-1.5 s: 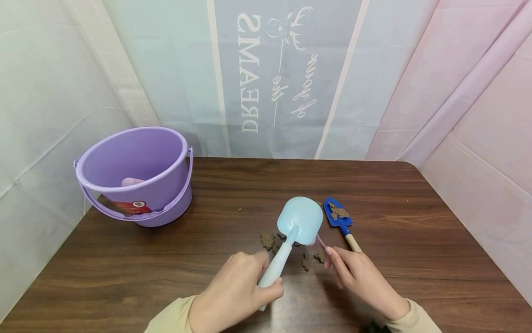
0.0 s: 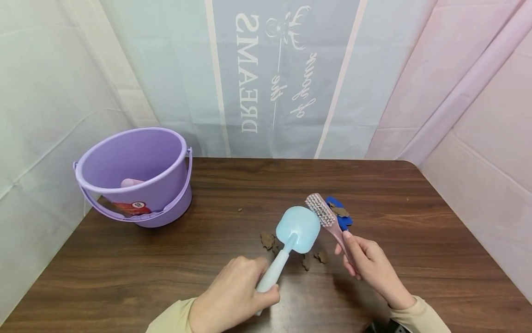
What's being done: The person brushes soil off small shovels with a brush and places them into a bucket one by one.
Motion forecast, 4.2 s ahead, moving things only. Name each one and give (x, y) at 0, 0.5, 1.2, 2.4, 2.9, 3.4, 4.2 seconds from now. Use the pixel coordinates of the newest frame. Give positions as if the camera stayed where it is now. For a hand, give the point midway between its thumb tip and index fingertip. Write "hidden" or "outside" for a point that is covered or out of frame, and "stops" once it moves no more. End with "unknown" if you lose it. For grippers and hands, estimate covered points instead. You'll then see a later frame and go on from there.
light blue plastic shovel: (289, 245) (276, 239) (265, 229) (271, 240) (255, 227) (213, 198) (164, 171)
pink scrub brush: (332, 225) (330, 226) (318, 239) (326, 221) (326, 224) (325, 228) (322, 233)
left hand: (273, 291) (261, 285) (250, 277) (253, 287) (239, 274) (201, 241) (147, 209)
right hand: (347, 245) (346, 248) (333, 264) (339, 247) (341, 250) (342, 256) (340, 261)

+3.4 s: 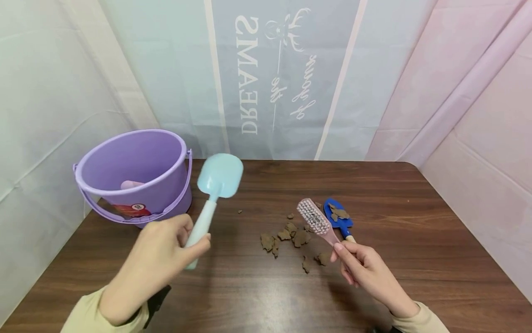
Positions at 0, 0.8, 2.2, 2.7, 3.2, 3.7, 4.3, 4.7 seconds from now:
light blue plastic shovel: (212, 200) (163, 173) (138, 160) (130, 162) (133, 169) (139, 179) stops
pink scrub brush: (325, 230) (322, 235) stops
left hand: (200, 243) (146, 211) (115, 176) (108, 172) (114, 178) (115, 181) stops

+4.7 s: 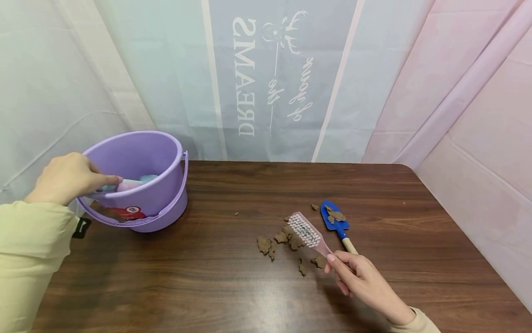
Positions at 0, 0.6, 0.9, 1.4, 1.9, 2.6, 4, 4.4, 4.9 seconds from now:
pink scrub brush: (317, 241) (317, 242) (317, 242) (318, 242) (322, 240) (338, 229) (358, 226) stops
left hand: (111, 183) (121, 177) (158, 174) (206, 201) (232, 216) (277, 234) (347, 252) (356, 254) (346, 257)

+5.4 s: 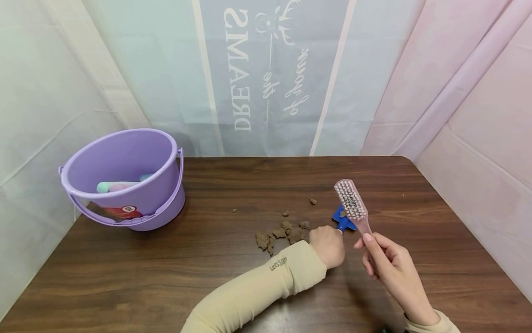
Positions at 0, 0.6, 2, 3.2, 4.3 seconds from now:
pink scrub brush: (360, 219) (359, 220) (335, 234) (309, 245) (322, 230)
dark blue shovel with wooden handle: (342, 227) (324, 228) (277, 238) (273, 246) (271, 249)
left hand: (344, 246) (320, 251) (274, 267) (265, 275) (265, 282)
right hand: (369, 246) (368, 246) (359, 260) (331, 265) (342, 250)

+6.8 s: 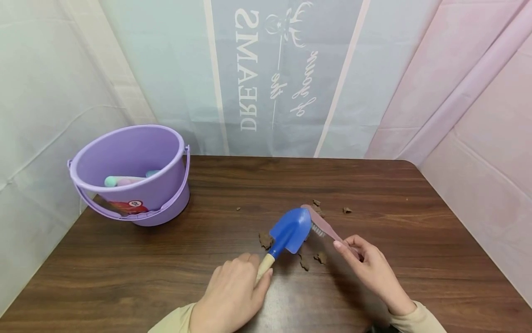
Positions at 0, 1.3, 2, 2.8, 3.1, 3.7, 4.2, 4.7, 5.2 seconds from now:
pink scrub brush: (327, 230) (320, 249) (334, 231) (314, 257) (321, 251) (335, 233) (323, 247) (315, 251) (315, 250)
dark blue shovel with wooden handle: (280, 244) (287, 246) (287, 249) (288, 247) (288, 254) (287, 255) (283, 247) (256, 224) (222, 197)
left hand: (268, 280) (276, 282) (277, 284) (277, 280) (277, 285) (273, 290) (269, 280) (241, 260) (207, 237)
right hand: (344, 250) (335, 267) (347, 251) (330, 275) (334, 266) (348, 251) (337, 264) (334, 274) (335, 273)

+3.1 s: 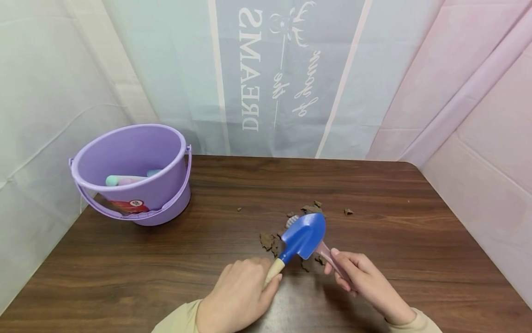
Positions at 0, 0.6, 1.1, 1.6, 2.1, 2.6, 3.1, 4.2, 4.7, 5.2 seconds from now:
pink scrub brush: (322, 250) (337, 231) (325, 245) (317, 250) (317, 248) (317, 249) (317, 249) (320, 249) stops
dark blue shovel with wooden handle: (290, 252) (288, 253) (285, 244) (258, 221) (224, 192) (196, 178) (171, 164) (141, 152) (140, 163) (144, 167)
left hand: (278, 283) (274, 288) (271, 277) (242, 257) (208, 232) (180, 217) (154, 199) (122, 179) (120, 177) (125, 175)
right hand: (336, 265) (350, 250) (339, 263) (336, 273) stops

